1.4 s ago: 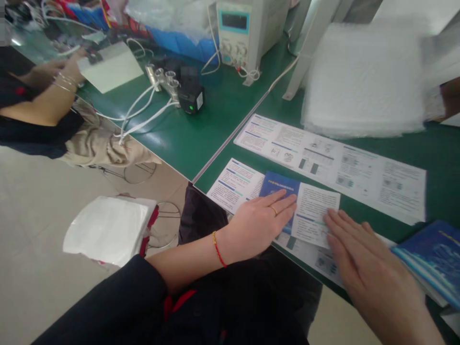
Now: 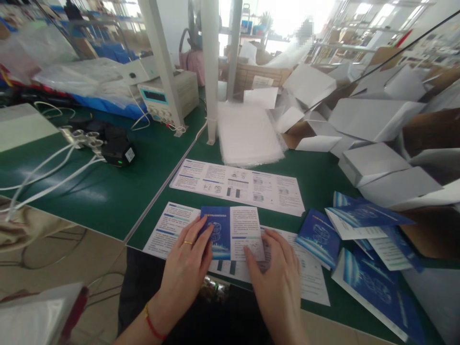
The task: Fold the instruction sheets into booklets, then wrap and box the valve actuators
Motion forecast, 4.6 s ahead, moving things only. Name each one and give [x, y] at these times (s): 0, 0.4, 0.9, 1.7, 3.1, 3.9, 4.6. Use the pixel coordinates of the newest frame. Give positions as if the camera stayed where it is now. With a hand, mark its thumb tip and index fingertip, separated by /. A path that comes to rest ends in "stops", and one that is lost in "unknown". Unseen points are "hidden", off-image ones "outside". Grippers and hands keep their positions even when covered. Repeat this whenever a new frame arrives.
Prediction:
blue-covered instruction leaflet: [231, 233] [227, 238] [218, 234] [215, 237] [204, 235] [204, 235] [211, 234]
left hand: [208, 241]/[215, 227] [223, 259]/[218, 234] [201, 241]/[208, 225] [197, 237]/[208, 225] [187, 230]/[193, 225] [188, 231]/[195, 226] [196, 245]/[205, 225]
right hand: [252, 246]/[260, 237] [253, 248]/[244, 232] [236, 248]/[231, 228] [236, 239]/[230, 231] [219, 253]/[206, 237] [219, 253]/[206, 236] [218, 255]/[201, 232]

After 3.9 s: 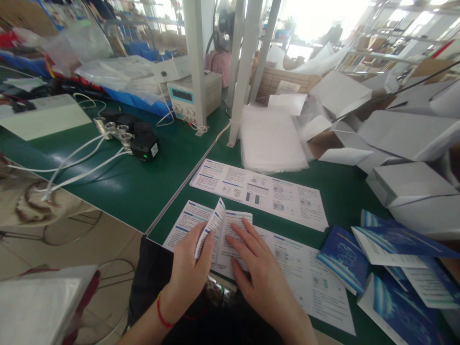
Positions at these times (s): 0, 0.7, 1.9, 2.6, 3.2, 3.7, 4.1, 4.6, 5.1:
blue-covered instruction leaflet: [224, 238] [233, 237] [238, 234] [237, 235] [238, 237] [237, 238] [249, 254] [424, 250] [338, 204]
blue-covered instruction leaflet: [279, 259] [279, 259] [279, 259] [279, 259] [279, 259] [279, 259] [279, 259] [279, 259] [258, 256]
left hand: [211, 232]/[216, 227] [222, 248]/[229, 228] [237, 245]/[244, 233] [235, 245]/[244, 233] [233, 247]/[243, 234] [237, 248]/[234, 225] [232, 255]/[239, 264] [232, 259]/[237, 262] [185, 263]/[182, 286]
right hand: [239, 258]/[225, 238] [237, 259]/[222, 234] [256, 252]/[244, 234] [266, 282]/[245, 264] [260, 244]/[247, 229] [262, 290]/[255, 269] [255, 290]/[245, 271] [436, 293]/[432, 268] [278, 274]/[278, 249]

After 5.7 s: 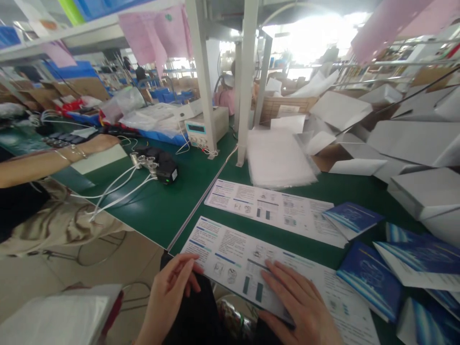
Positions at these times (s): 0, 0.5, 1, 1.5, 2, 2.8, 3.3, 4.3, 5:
blue-covered instruction leaflet: [262, 275] [281, 273] [290, 277] [292, 266] [291, 261] [290, 262] [290, 262] [289, 264] [286, 268]
left hand: [194, 259]/[198, 261] [178, 272]/[191, 282] [230, 256]/[245, 240] [241, 253]/[252, 245] [244, 255]/[256, 241] [245, 257]/[255, 241] [246, 257]/[251, 232] [228, 244]/[239, 237] [227, 234]/[235, 230]
right hand: [268, 301]/[263, 276] [281, 297]/[268, 293] [275, 295]/[264, 277] [270, 275]/[257, 255] [270, 273]/[257, 252] [270, 273]/[257, 252] [259, 271]/[246, 254] [254, 266]/[243, 253] [254, 268]/[243, 254]

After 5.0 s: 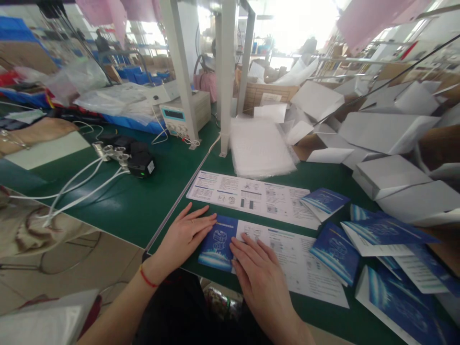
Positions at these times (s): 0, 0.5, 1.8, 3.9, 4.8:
blue-covered instruction leaflet: [268, 258] [263, 246] [265, 247] [265, 276] [233, 252]
left hand: [210, 228]/[219, 223] [196, 262]/[212, 253] [208, 273]/[215, 262] [177, 278]/[195, 268] [203, 249]/[207, 230]

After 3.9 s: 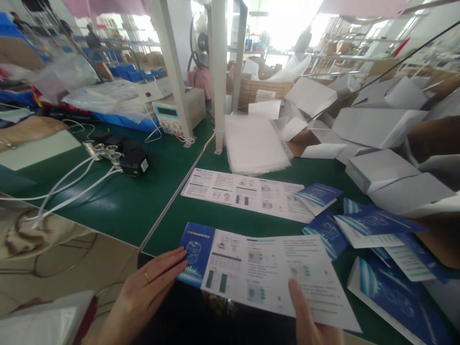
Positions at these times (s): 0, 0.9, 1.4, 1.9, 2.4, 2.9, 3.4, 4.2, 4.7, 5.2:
blue-covered instruction leaflet: [259, 270] [228, 248] [221, 247] [220, 247] [219, 248] [219, 248] [223, 247] [234, 246] stops
left hand: [170, 276]/[189, 265] [197, 246]/[201, 227] [189, 240]/[197, 232] [190, 241]/[199, 234] [190, 244]/[199, 239] [190, 244]/[198, 239] [199, 250]/[203, 233] [208, 250]/[223, 234] [233, 263]/[238, 242] [232, 261]/[238, 241]
right hand: [289, 276]/[283, 271] [252, 266]/[227, 239] [231, 266]/[212, 246] [231, 267]/[211, 246] [230, 266]/[211, 246] [221, 270]/[211, 245] [215, 270]/[210, 245] [230, 266]/[214, 247] [254, 243]/[244, 230] [267, 260]/[255, 246]

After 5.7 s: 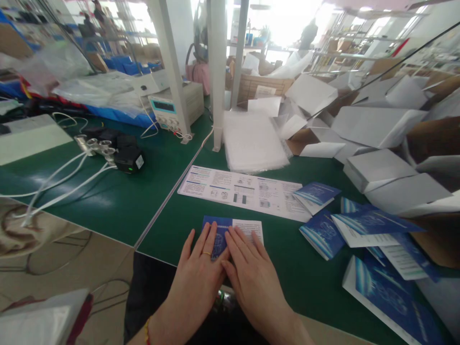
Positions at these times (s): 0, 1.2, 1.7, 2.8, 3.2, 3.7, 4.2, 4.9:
blue-covered instruction leaflet: [232, 244] [233, 247] [234, 255] [225, 257] [215, 254] [214, 251] [214, 249] [212, 247]
left hand: [227, 258]/[233, 241] [222, 259]/[234, 241] [228, 275]/[235, 245] [209, 259]/[215, 235] [205, 250]/[214, 235] [201, 246]/[212, 240] [201, 245]/[210, 238] [197, 244]/[207, 236]
right hand: [227, 260]/[223, 238] [264, 241]/[256, 226] [285, 307]/[280, 282] [241, 282]/[236, 249] [235, 277]/[216, 252] [232, 255]/[224, 237] [229, 254]/[222, 239] [223, 257]/[215, 239]

